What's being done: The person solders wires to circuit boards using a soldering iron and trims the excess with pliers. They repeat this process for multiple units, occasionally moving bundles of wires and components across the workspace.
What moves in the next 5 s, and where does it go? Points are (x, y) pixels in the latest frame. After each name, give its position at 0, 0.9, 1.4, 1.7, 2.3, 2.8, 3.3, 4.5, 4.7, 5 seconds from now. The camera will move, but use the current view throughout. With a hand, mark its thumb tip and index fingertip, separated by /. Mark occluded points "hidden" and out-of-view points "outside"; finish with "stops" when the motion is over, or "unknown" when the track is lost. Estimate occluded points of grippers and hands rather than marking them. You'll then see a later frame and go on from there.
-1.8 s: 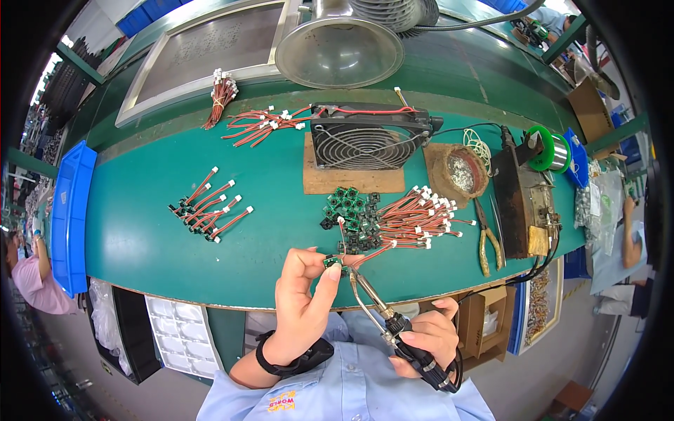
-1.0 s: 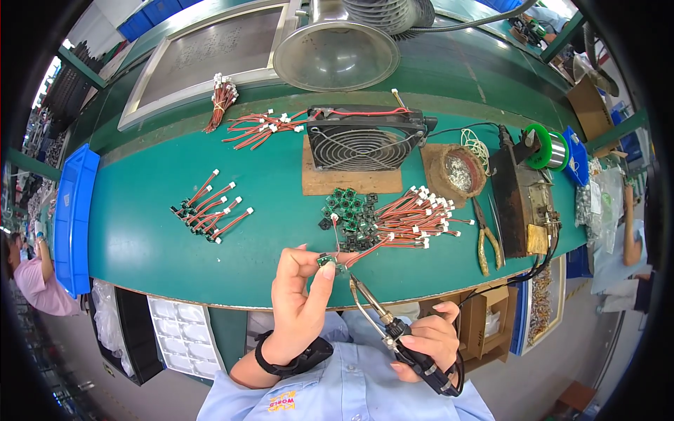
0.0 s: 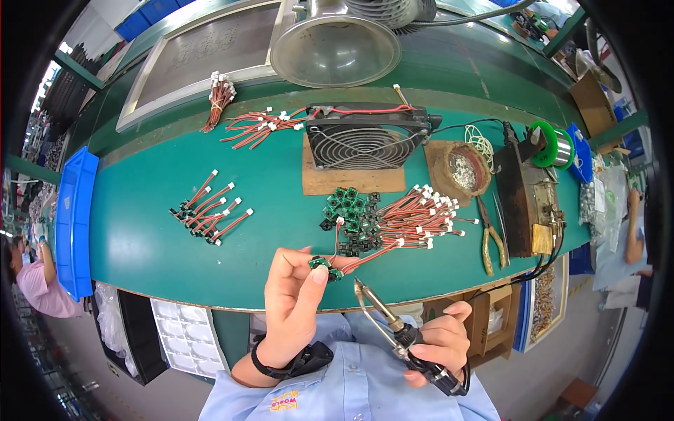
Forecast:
black soldering iron with solder feed tube: (408, 337) (457, 307) (475, 247) (474, 246) (457, 246) (476, 269) (469, 271) (452, 280) (459, 281) (428, 295)
pair of green circuit boards with red leads: (325, 267) (324, 271) (332, 286) (256, 243) hidden hidden hidden hidden hidden hidden
large pile of red leads with white plugs: (418, 217) (418, 217) (418, 217) (418, 217) (418, 217) (426, 219) (429, 242) (418, 244) stops
left hand: (319, 269)/(322, 264) (319, 271)/(321, 269) (325, 287)/(330, 277) (248, 248)/(251, 243) (313, 316)/(321, 268) (398, 252)/(427, 214) (394, 278)/(410, 264) (353, 310)/(352, 308) (353, 316)/(352, 310) (379, 326)/(385, 319)
right hand: (398, 372)/(412, 347) (438, 330)/(465, 299) (459, 243)/(478, 224) (454, 249)/(469, 232) (436, 252)/(448, 241) (450, 275)/(468, 274) (443, 281)/(461, 279) (410, 317)/(443, 301) (413, 318)/(448, 301) (399, 323)/(422, 316)

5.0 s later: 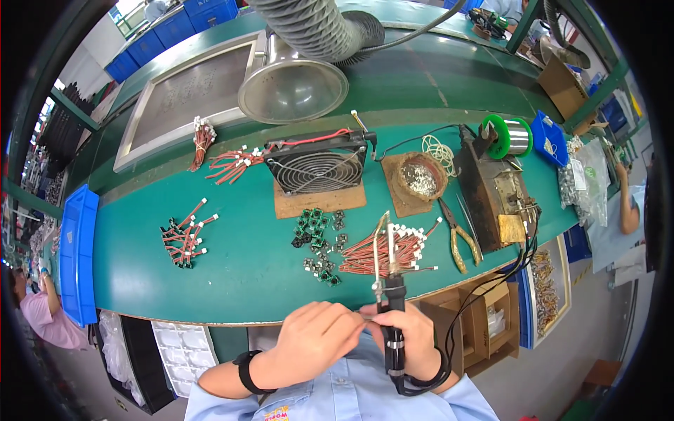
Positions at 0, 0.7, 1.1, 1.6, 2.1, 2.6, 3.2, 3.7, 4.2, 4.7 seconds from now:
black soldering iron with solder feed tube: (394, 295) (464, 281) (466, 281) (416, 277) (403, 279) (364, 297) (378, 285) (403, 269) (382, 293) (372, 298)
pair of small green circuit boards: hidden hidden hidden hidden (325, 319) hidden hidden (249, 294) hidden hidden
red and black lead with white plug: (365, 315) hidden hidden (369, 308) (360, 313) (342, 328) (354, 328) hidden hidden hidden
left hand: (352, 328)/(355, 320) (356, 310)/(360, 304) (327, 252)/(341, 229) (324, 306)/(334, 284) (329, 326)/(332, 312) (323, 333)/(329, 327) (331, 337)/(340, 324) (249, 298)/(251, 287) (343, 324)/(348, 314) (335, 334)/(345, 325)
right hand: (372, 324)/(388, 313) (426, 313)/(459, 301) (427, 309)/(456, 299) (382, 306)/(409, 290) (368, 318)/(394, 297) (353, 332)/(350, 319) (354, 333)/(376, 309) (372, 313)/(400, 292) (365, 322)/(370, 316) (363, 332)/(364, 324)

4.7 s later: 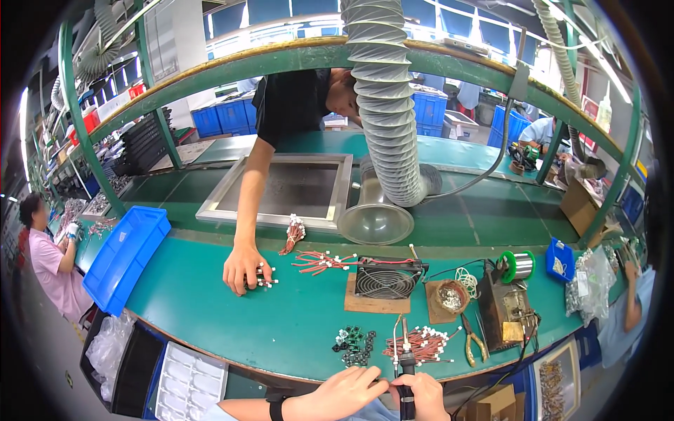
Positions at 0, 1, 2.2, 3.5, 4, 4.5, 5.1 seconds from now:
black soldering iron with solder feed tube: (406, 366) (412, 364) (427, 358) (429, 347) (422, 353) (419, 351) (437, 350)
pair of small green circuit boards: hidden hidden hidden (365, 362) (374, 369) (377, 372) (326, 350)
left hand: (370, 393)/(380, 386) (375, 396)/(382, 390) (368, 380)/(375, 371) (364, 365)/(365, 358) (369, 369)/(371, 362) (369, 371)/(378, 366) (325, 354)/(324, 350)
right hand: (393, 392)/(399, 382) (394, 389)/(402, 382) (404, 383)/(421, 372) (402, 367)/(428, 349) (392, 377)/(420, 358) (389, 379)/(418, 359) (406, 375)/(435, 359)

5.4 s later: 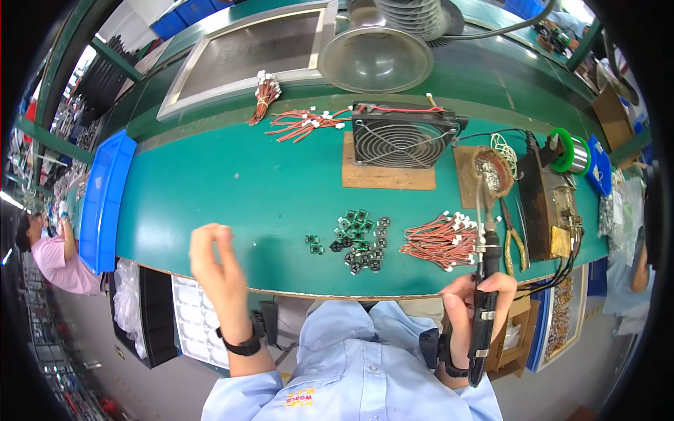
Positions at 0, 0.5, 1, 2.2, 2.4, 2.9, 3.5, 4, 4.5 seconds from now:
black soldering iron with solder feed tube: (489, 263) (428, 290) (475, 278) (390, 261) (396, 264) (415, 271) (396, 279) (481, 243) (502, 239)
pair of small green circuit boards: (314, 244) (314, 244) (314, 244) (355, 282) (357, 294) (375, 313) (351, 313) (332, 292) (348, 289)
red and black lead with white plug: (444, 296) (392, 324) hidden hidden hidden hidden hidden hidden hidden
left hand: (233, 234)/(234, 236) (377, 330)/(375, 317) (263, 171)/(259, 158) (326, 291)/(326, 294) (316, 311)/(318, 314) (306, 315)/(302, 307) (353, 323)/(355, 299) (334, 292)/(336, 282) (352, 290)/(355, 280)
right hand: (440, 297)/(480, 285) (390, 332)/(413, 321) (434, 316)/(465, 302) (351, 293)/(373, 281) (356, 300)/(382, 285) (375, 321)/(404, 297) (362, 324)/(377, 304) (465, 257)/(469, 248) (472, 249)/(486, 246)

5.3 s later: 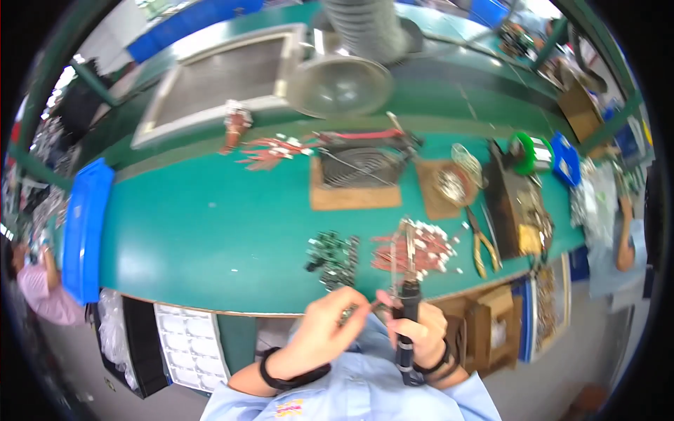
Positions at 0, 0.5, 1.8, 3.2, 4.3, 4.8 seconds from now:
black soldering iron with solder feed tube: (409, 298) (404, 293) (410, 275) (400, 282) stops
pair of small green circuit boards: (347, 314) hidden (360, 318) (357, 320) stops
red and black lead with white plug: (377, 304) hidden (380, 314) (383, 319) (381, 321) (379, 323)
left hand: (367, 309)/(367, 302) (374, 318)/(375, 313) (355, 320)/(365, 300) (348, 321)/(361, 301) (349, 322)/(360, 304) (349, 325)/(360, 309)
right hand: (384, 326)/(390, 325) (392, 324)/(391, 311) (378, 314)/(404, 298) (363, 326)/(393, 311) (369, 323)/(391, 309) (373, 324)/(390, 309)

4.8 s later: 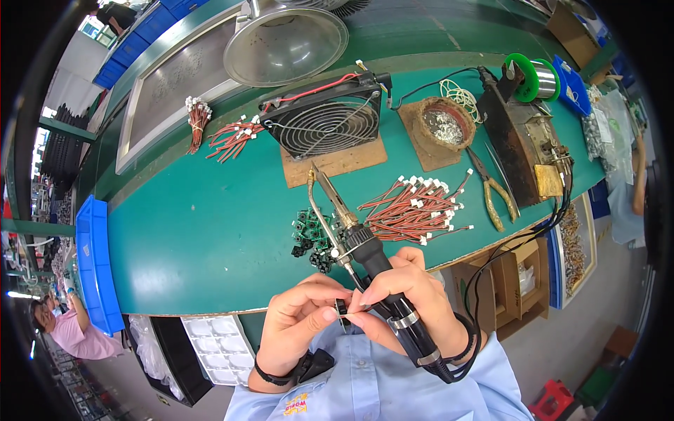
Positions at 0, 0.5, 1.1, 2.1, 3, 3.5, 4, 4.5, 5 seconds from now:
black soldering iron with solder feed tube: (373, 258) (405, 247) (415, 306) (405, 311) (404, 315) (493, 228) (491, 227) (409, 217) (403, 207)
pair of small green circuit boards: (342, 312) (345, 305) (325, 264) (325, 266) (325, 267) (320, 277) (303, 293) (264, 276) (275, 276)
red and black lead with white plug: (363, 309) (364, 293) (352, 235) (353, 238) (353, 236) (355, 247) (350, 264) (275, 239) (291, 239)
left hand: (331, 316)/(342, 294) (341, 306)/(336, 292) (326, 266)/(313, 260) (327, 271)/(317, 263) (328, 270)/(316, 264) (312, 277)/(308, 268) (289, 291)/(288, 280) (262, 280)/(250, 276) (276, 281)/(265, 278)
right hand: (357, 312)/(367, 297) (369, 292)/(379, 281) (403, 341)/(418, 309) (399, 343)/(405, 316) (399, 350)/(410, 318) (469, 233)/(499, 204) (463, 237)/(481, 215) (399, 244)/(395, 229) (392, 235)/(389, 210)

